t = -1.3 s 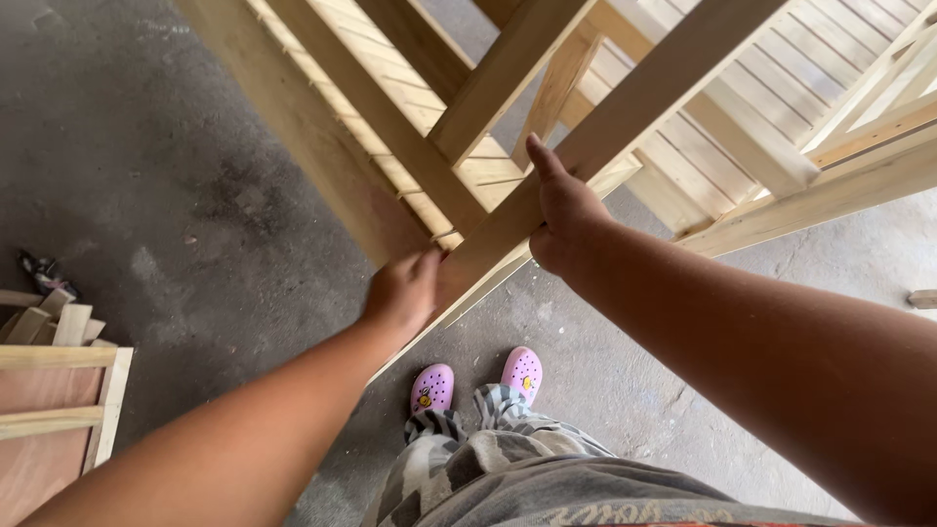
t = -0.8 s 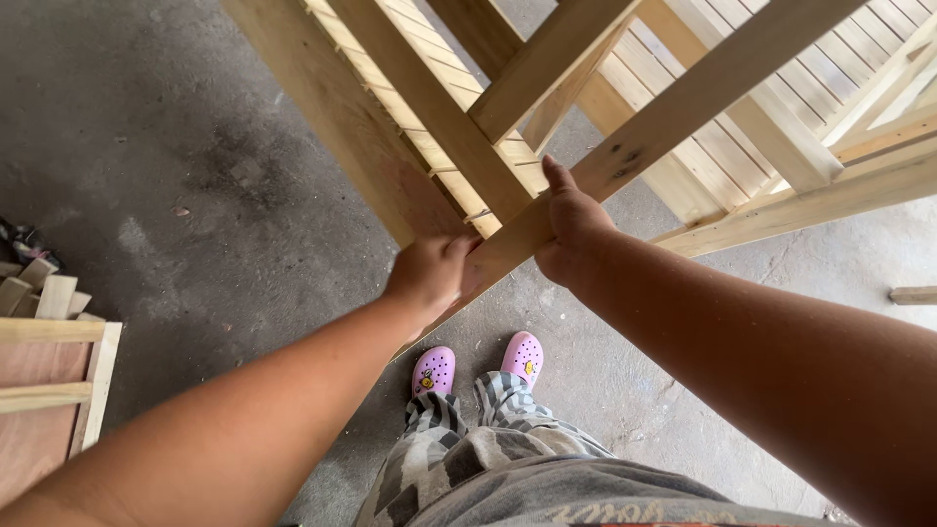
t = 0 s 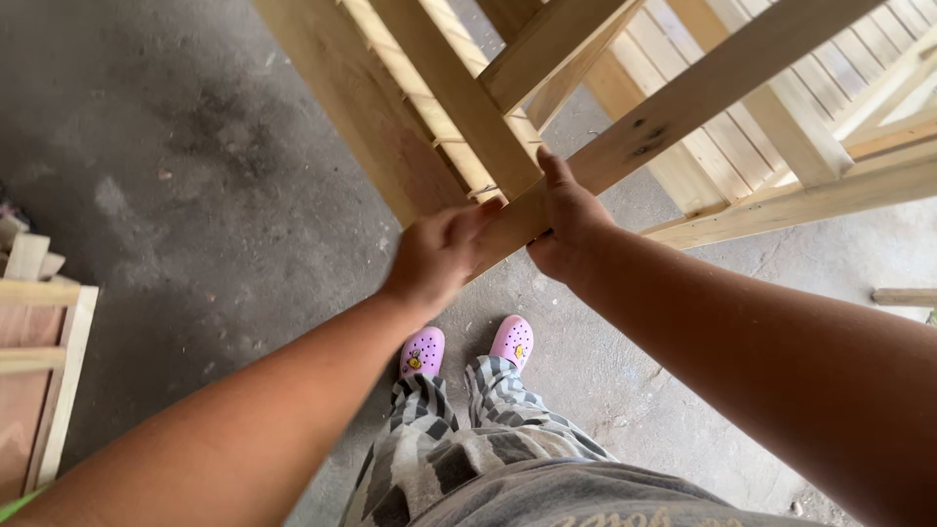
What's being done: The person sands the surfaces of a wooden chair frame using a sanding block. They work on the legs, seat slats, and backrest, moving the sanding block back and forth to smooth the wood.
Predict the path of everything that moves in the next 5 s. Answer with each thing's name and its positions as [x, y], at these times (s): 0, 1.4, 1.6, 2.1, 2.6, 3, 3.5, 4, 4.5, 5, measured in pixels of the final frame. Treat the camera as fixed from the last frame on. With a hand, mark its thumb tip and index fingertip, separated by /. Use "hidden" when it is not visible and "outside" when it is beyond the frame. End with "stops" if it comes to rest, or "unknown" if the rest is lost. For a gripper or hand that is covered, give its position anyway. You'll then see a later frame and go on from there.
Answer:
orange sandpaper sheet: hidden [784, 11] outside outside outside [875, 67] [752, 159] [795, 121] [753, 89] [734, 57]
left hand: [472, 219]/[478, 243] outside/[796, 46] [735, 53]/[736, 90] outside/[790, 38] outside [900, 10]/[857, 59] [767, 49]/[742, 63] [722, 77]/[692, 96] [580, 15]/[563, 35] outside
right hand: [546, 145]/[536, 176] [818, 63]/[713, 78] [913, 27]/[764, 67] outside/[873, 42] [916, 61]/[799, 132] [841, 120]/[778, 96] [771, 156]/[778, 128] [796, 134]/[747, 127] [732, 109]/[716, 95] [721, 69]/[725, 57]

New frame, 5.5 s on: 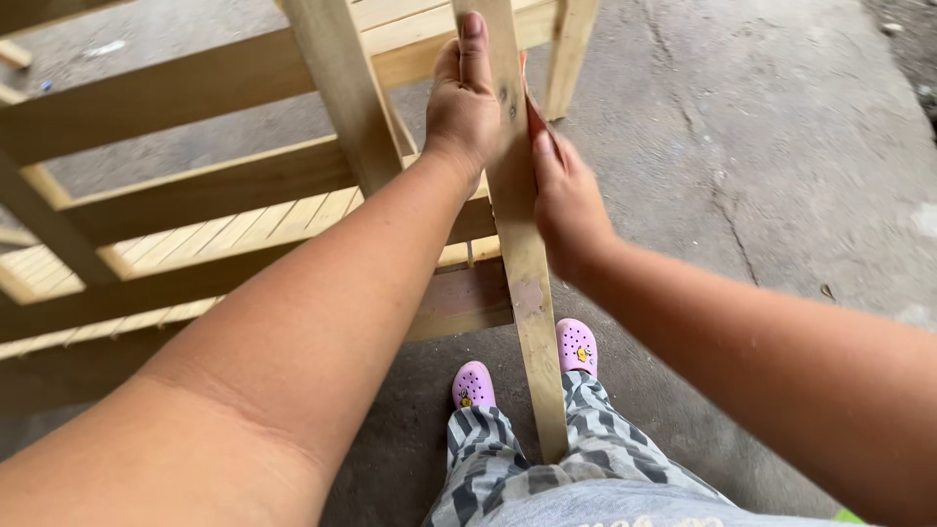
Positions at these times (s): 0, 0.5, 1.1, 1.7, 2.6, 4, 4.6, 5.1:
orange sandpaper sheet: [533, 111] [503, 108] [492, 128] [499, 98] [503, 81] hidden [498, 148] [503, 125]
left hand: [473, 28]/[498, 44] [448, 58]/[462, 44] [442, 67]/[453, 53] [437, 68]/[447, 49] [443, 63]/[461, 47] [431, 51]/[453, 39] [421, 46]/[444, 36] [422, 49]/[447, 37]
right hand: [542, 125]/[520, 110] [513, 116]/[493, 99] [500, 131]/[487, 124] [502, 113]/[488, 112] [501, 94]/[483, 89] [500, 122]/[489, 120] [500, 158]/[488, 156] [489, 123]/[475, 127]

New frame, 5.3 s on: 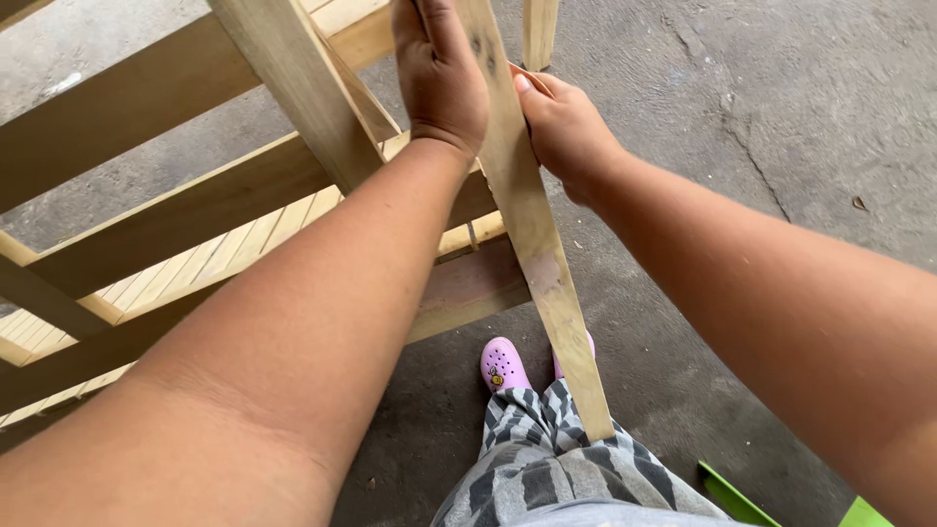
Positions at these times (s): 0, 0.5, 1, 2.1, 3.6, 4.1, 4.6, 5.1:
orange sandpaper sheet: [527, 79] [529, 92] [535, 110] [540, 112] [551, 183] [547, 177] [549, 173] [547, 226]
left hand: outside outside outside outside outside outside outside [428, 18]/[449, 15]
right hand: [513, 71]/[491, 74] [507, 62]/[488, 84] [524, 87]/[507, 86] [523, 111]/[508, 104] [523, 166]/[504, 169] [521, 157]/[507, 165] [526, 153]/[508, 152] [546, 231]/[529, 212]

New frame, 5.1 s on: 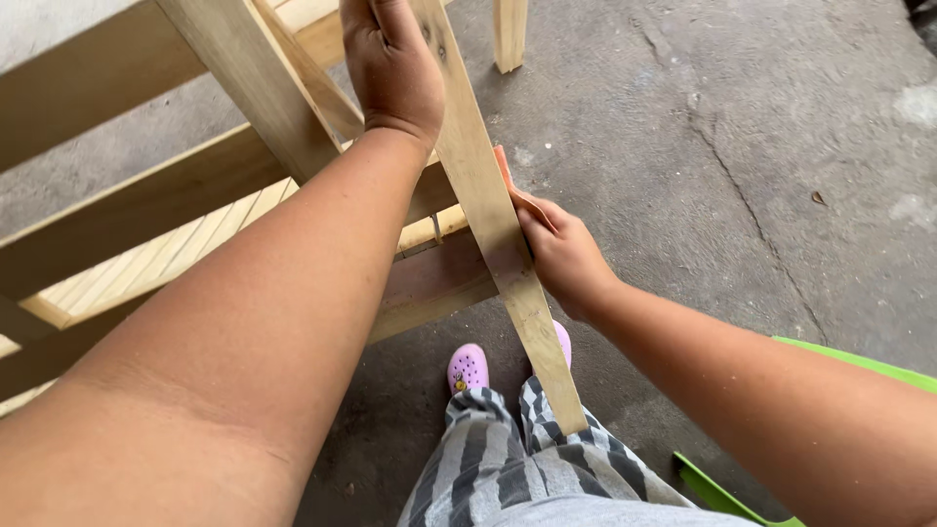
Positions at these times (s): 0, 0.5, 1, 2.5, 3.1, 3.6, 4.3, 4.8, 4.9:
orange sandpaper sheet: [517, 193] [487, 163] [485, 141] [560, 321] [553, 313] [516, 175] [528, 265] [470, 183] [467, 174]
left hand: outside [400, 41]/[368, 6] [422, 63]/[363, 28] [438, 76]/[384, 35] [438, 69]/[384, 29] [454, 73]/[394, 38] [496, 270]/[532, 254] [451, 173]/[503, 141] [449, 194]/[492, 150]
right hand: [515, 197]/[498, 181] [494, 201]/[486, 176] [495, 180]/[490, 159] [554, 314]/[543, 310] [555, 324]/[550, 314] [520, 210]/[514, 188] [525, 276]/[521, 253] [582, 359]/[605, 345] [576, 369]/[598, 358]

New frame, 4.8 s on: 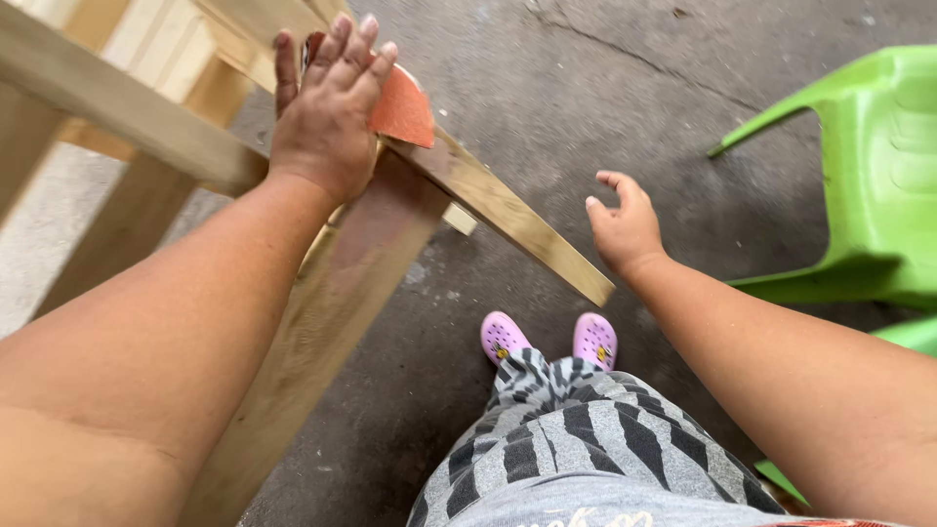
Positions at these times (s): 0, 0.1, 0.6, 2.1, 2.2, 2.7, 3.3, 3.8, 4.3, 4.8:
orange sandpaper sheet: [384, 97] [375, 94] [445, 194] [463, 189] [445, 167] [359, 147] [198, 111] [248, 129] [106, 70] [301, 97]
left hand: [359, 102]/[384, 29] [373, 126]/[380, 53] [434, 222]/[468, 203] [453, 207]/[483, 184] [435, 188]/[464, 162] [91, 53]/[72, 8] [313, 123]/[304, 137] [306, 158]/[297, 83] [254, 95]/[248, 68] [303, 160]/[319, 123]
right hand: [592, 200]/[602, 175] [592, 215]/[603, 194] [591, 227]/[600, 216] [579, 205]/[579, 204] [577, 208]/[576, 207] [548, 196]/[545, 190] [424, 145]/[437, 75] [352, 70]/outside [352, 64]/outside [280, 13]/outside

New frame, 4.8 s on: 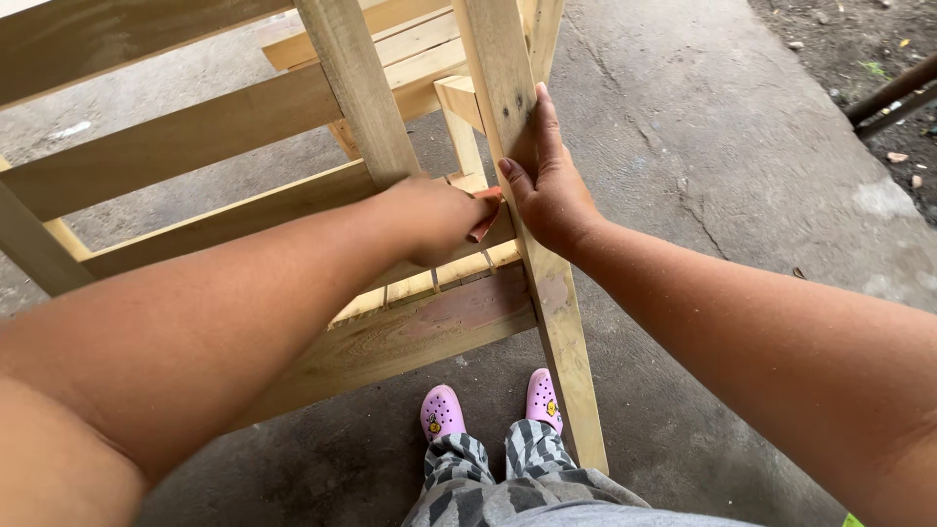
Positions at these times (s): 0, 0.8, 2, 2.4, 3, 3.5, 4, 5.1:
orange sandpaper sheet: [485, 209] hidden [483, 179] [479, 205] [467, 190] [458, 178] [472, 180] [386, 266]
left hand: [460, 243]/[481, 227] [480, 222]/[497, 218] [482, 217]/[490, 216] [498, 260]/[493, 261] [502, 219]/[497, 180] [474, 230]/[488, 186] [477, 242]/[500, 203] [355, 300]/[398, 282]
right hand: [507, 164]/[547, 84] [510, 181]/[554, 94] [509, 135]/[544, 64] [502, 140]/[535, 75] [504, 138]/[537, 74] [522, 186]/[535, 152] [530, 180]/[560, 140] [571, 247]/[634, 229]

